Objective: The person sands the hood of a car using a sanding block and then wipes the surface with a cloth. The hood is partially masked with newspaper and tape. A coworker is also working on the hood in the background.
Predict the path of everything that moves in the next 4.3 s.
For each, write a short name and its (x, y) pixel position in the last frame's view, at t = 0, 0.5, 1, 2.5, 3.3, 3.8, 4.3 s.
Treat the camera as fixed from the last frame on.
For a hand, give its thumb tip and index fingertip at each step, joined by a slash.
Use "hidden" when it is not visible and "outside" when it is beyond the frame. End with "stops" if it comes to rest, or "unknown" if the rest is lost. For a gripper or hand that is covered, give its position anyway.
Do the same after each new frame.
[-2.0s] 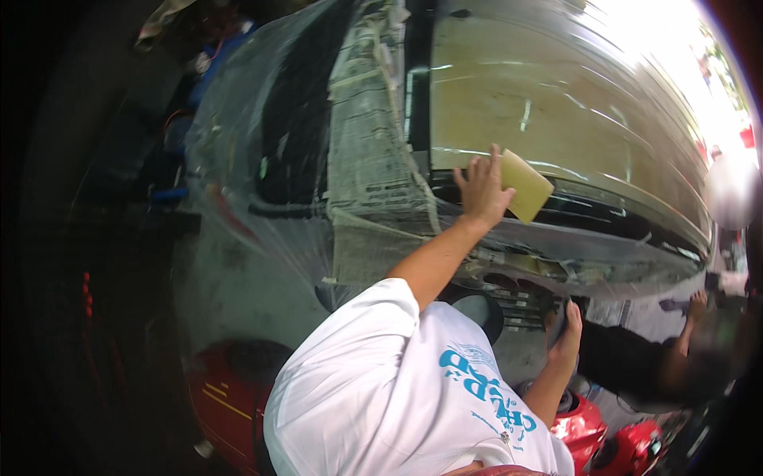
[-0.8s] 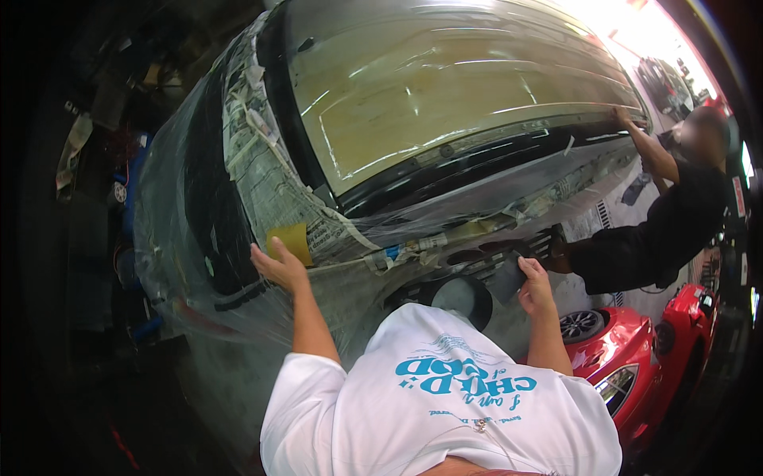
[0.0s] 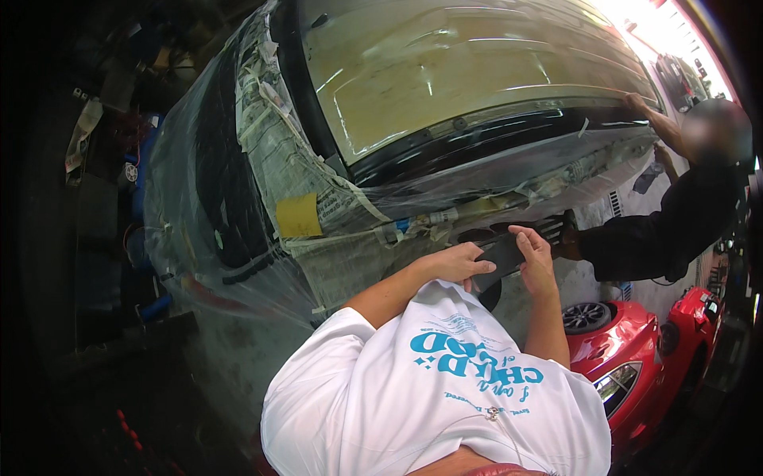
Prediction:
dark gray sandpaper piece: (501, 255) (500, 247) (434, 148) (386, 112) (390, 112) stops
left hand: (498, 267)/(481, 277) (492, 254)/(477, 262) (431, 161)/(426, 169) (397, 125)/(388, 130) (401, 124)/(391, 132) (404, 123)/(396, 125) (406, 124)/(396, 121)
right hand: (517, 229)/(511, 238) (522, 226)/(510, 232) (510, 309)/(507, 312) (505, 330)/(510, 323) (512, 318)/(508, 316) (516, 321)/(514, 319) (519, 316)/(516, 317)

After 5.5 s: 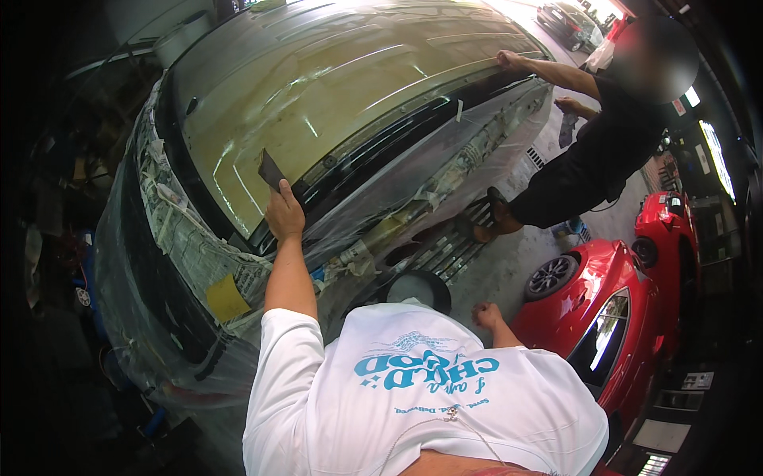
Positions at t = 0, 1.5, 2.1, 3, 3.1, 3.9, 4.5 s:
right hand: (474, 312)/(472, 311) (475, 311)/(473, 311) (474, 312)/(473, 311) (476, 314)/(473, 315) (476, 315)/(472, 315) (475, 310)/(481, 301) (475, 312)/(483, 299)

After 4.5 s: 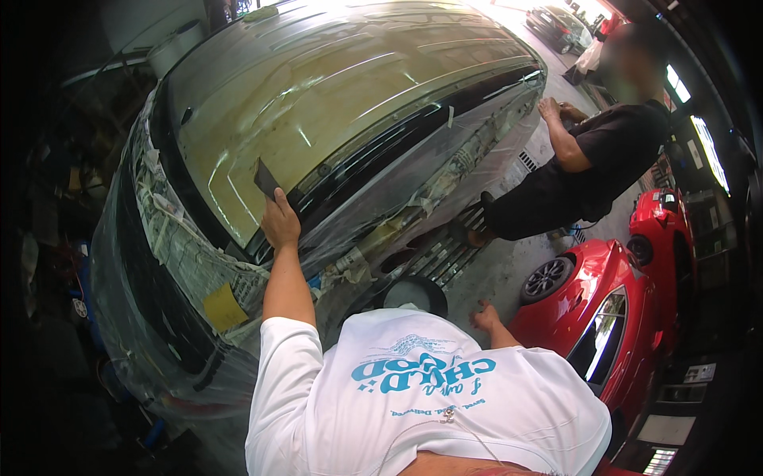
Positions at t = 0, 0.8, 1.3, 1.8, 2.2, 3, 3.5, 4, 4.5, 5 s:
dark gray sandpaper piece: (266, 180) (267, 182) (267, 180) (266, 181) (269, 183) (276, 199) (273, 193) (272, 185) (272, 180) (271, 179)
left hand: (278, 190)/(272, 184) (277, 190)/(272, 187) (279, 189)/(274, 186) (277, 191)/(271, 188) (282, 193)/(274, 193) (284, 202)/(279, 203) (282, 200)/(276, 203) (280, 194)/(271, 191) stops
right hand: (471, 316)/(479, 302) (472, 317)/(482, 303) (471, 322)/(482, 308) (464, 326)/(476, 311) (433, 234)/(437, 225) (421, 90)/(446, 94) (416, 96)/(430, 99) (461, 320)/(466, 319) (481, 320)/(483, 327) (471, 345)/(475, 346)

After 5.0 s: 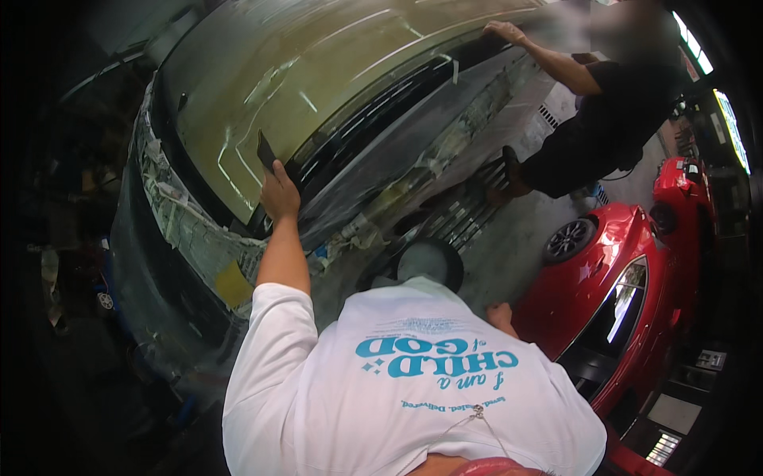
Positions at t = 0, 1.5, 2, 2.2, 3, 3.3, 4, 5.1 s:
dark gray sandpaper piece: (267, 154) (264, 157) (267, 157) (266, 158) (266, 165) (269, 167) (270, 170) (268, 177)
left hand: (278, 166)/(269, 164) (275, 164)/(264, 167) (277, 165)/(273, 172) (276, 166)/(273, 173) (275, 169)/(267, 174) (278, 173)/(270, 176) (279, 174)/(272, 174) (277, 179)/(272, 181)
right hand: (487, 310)/(491, 311) (484, 297)/(486, 296) (484, 289)/(487, 287) (482, 285)/(485, 284) (394, 99)/(413, 85) (404, 51)/(434, 59) (403, 53)/(406, 54) (412, 53)/(411, 55)

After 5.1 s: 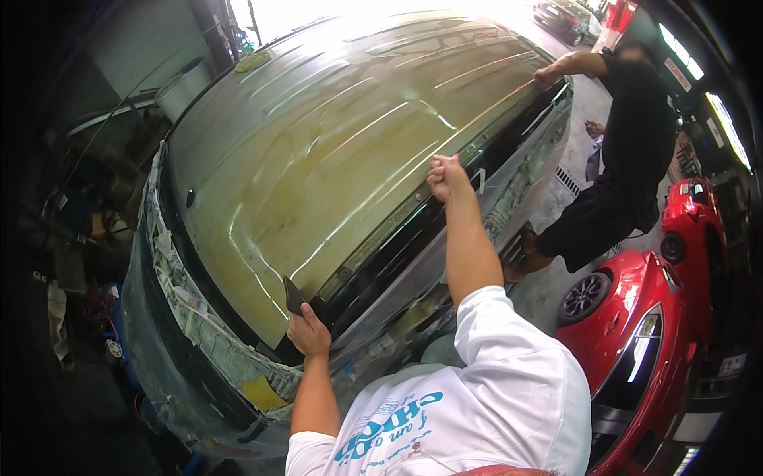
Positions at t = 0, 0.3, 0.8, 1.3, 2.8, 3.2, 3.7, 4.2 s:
dark gray sandpaper piece: (294, 297) (297, 293) (291, 288) (292, 276) (289, 273) (287, 273) hidden hidden
left hand: (305, 304)/(298, 300) (307, 300)/(300, 295) (303, 295)/(296, 296) (304, 287)/(292, 281) (301, 286)/(291, 282) (298, 284)/(289, 280) (294, 287)/(285, 288) (307, 282)/(292, 285)
right hand: (439, 152)/(438, 156) (457, 132)/(462, 133) (453, 309)/(461, 279) (510, 366)/(521, 354) (503, 344)/(506, 346) (467, 308)/(484, 306) (183, 414)/(172, 344) (275, 473)/(253, 410)

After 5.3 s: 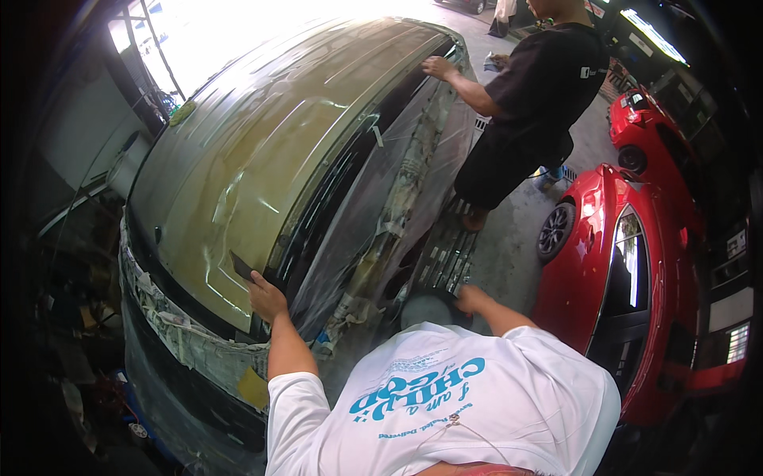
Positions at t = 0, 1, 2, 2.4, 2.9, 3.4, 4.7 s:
dark gray sandpaper piece: (242, 268) (248, 262) (249, 259) (249, 260) (251, 258) (300, 253) (273, 250)
left hand: (253, 271)/(247, 274) (259, 267)/(251, 269) (260, 265)/(253, 264) (259, 264)/(253, 263) (260, 264)/(258, 265) (310, 264)/(310, 265) (266, 324)/(255, 325)
right hand: (455, 305)/(461, 303) (475, 303)/(482, 301) (485, 301)/(490, 302) (485, 301)/(491, 303) (481, 296)/(488, 298) (417, 274)/(417, 259) (273, 258)/(275, 245)

